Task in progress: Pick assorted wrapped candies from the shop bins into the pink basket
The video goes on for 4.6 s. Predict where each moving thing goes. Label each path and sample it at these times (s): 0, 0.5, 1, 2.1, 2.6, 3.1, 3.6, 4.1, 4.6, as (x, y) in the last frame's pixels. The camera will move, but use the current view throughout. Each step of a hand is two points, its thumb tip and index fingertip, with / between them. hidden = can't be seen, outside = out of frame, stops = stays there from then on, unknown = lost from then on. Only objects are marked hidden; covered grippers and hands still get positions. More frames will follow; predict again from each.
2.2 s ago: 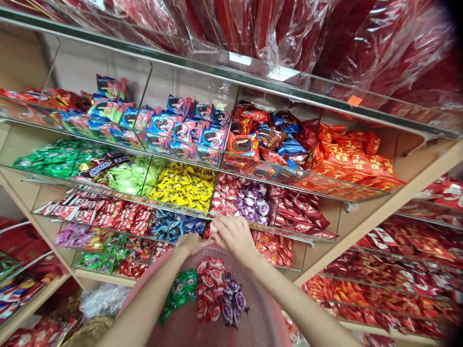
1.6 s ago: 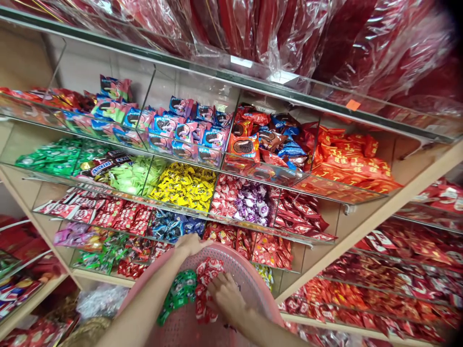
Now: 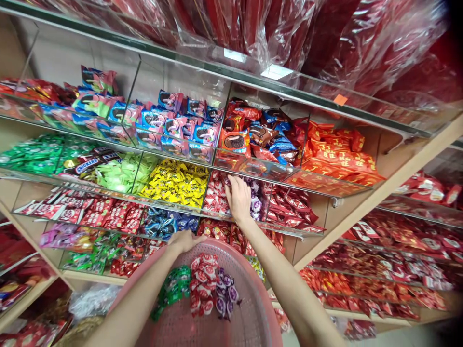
pink plastic basket: (198, 300) (197, 311) (196, 298) (198, 297) (198, 305) (198, 304) (197, 299) (197, 296) (197, 295)
purple wrapped candy: hidden hidden hidden (235, 193) (235, 263) (225, 267) (228, 271) hidden hidden

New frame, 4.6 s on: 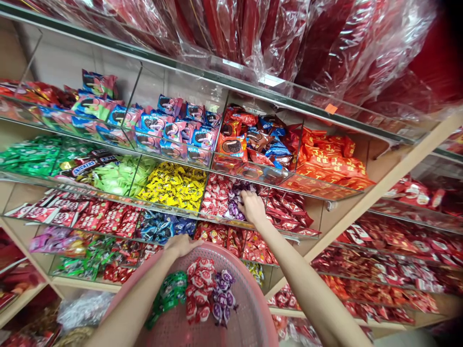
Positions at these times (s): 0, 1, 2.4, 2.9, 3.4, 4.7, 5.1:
pink plastic basket: (194, 302) (194, 312) (194, 301) (195, 313) (194, 316) (194, 305) (194, 314)
purple wrapped candy: hidden hidden (240, 197) (236, 281) (233, 295) hidden hidden

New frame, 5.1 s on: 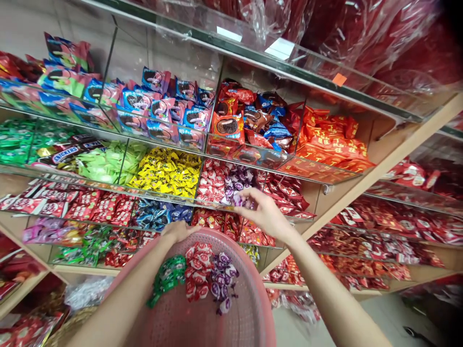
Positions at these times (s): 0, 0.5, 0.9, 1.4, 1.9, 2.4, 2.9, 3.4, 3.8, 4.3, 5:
pink plastic basket: (193, 294) (193, 295) (193, 288) (192, 283) (191, 283) (192, 286) (192, 292) (192, 288) (191, 287) (192, 289) (192, 291)
purple wrapped candy: (238, 200) (229, 272) (227, 271) hidden hidden hidden hidden hidden hidden hidden hidden
purple wrapped candy: hidden hidden hidden hidden (224, 197) (229, 185) (233, 277) (229, 275) hidden hidden hidden
right hand: (236, 210)/(236, 200) (235, 290)/(228, 285) (229, 287)/(227, 282) (232, 200)/(226, 199) (229, 203)/(221, 198) (228, 190)/(230, 188) (235, 280)/(235, 275) (232, 285)/(233, 273) (229, 247)/(236, 243) (242, 192)/(245, 192) (245, 185)/(245, 181)

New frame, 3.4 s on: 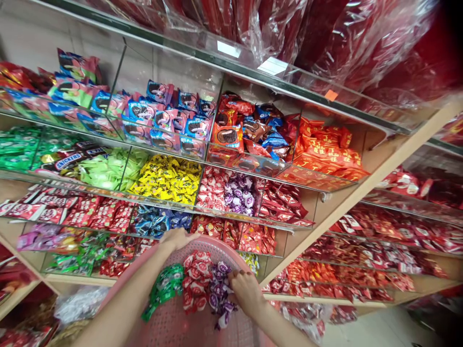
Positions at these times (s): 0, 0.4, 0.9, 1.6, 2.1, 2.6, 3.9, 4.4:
purple wrapped candy: hidden hidden hidden (246, 183) (221, 253) (218, 260) hidden hidden
right hand: (232, 295)/(233, 282) (229, 255)/(236, 251) (242, 198)/(244, 199) (244, 192)/(245, 188) (218, 254)/(221, 249) (216, 260)/(219, 255) (227, 188)/(234, 185) (230, 188)/(236, 190)

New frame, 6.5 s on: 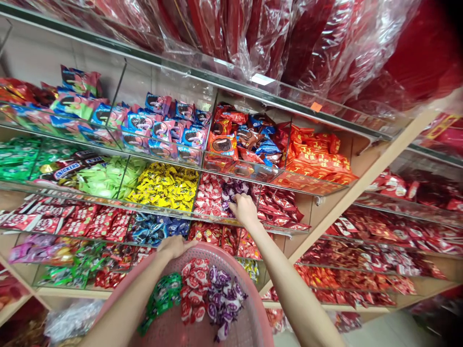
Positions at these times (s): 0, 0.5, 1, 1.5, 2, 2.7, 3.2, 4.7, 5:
pink plastic basket: (187, 302) (187, 303) (187, 303) (187, 304) (187, 312) (187, 312) (187, 312) (185, 290) (185, 289)
purple wrapped candy: hidden hidden hidden (228, 201) (222, 251) (220, 287) (218, 288) hidden hidden
right hand: (231, 203)/(233, 201) (222, 203)/(230, 202) (224, 203)/(230, 202) (225, 206)/(227, 202) (222, 255)/(224, 250) (221, 291)/(217, 286) (222, 292)/(218, 286) (232, 183)/(231, 181) (233, 184)/(231, 181)

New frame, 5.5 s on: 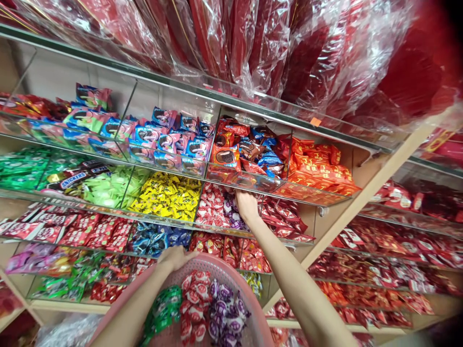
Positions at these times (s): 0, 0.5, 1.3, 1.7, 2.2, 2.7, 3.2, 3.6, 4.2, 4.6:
pink plastic basket: (185, 308) (188, 327) (188, 322) (186, 314) (188, 322) (190, 331) (189, 329) (188, 322) stops
purple wrapped candy: hidden (226, 265) (218, 284) hidden hidden hidden hidden hidden hidden hidden
purple wrapped candy: hidden hidden hidden hidden (231, 206) (235, 261) (229, 294) (226, 295) hidden hidden
right hand: (240, 195)/(237, 192) (232, 271)/(224, 259) (221, 282)/(217, 275) (232, 203)/(237, 198) (233, 202)/(237, 196) (237, 266)/(233, 254) (230, 301)/(227, 291) (228, 300)/(228, 293) (227, 210)/(234, 206) (225, 209)/(230, 206)

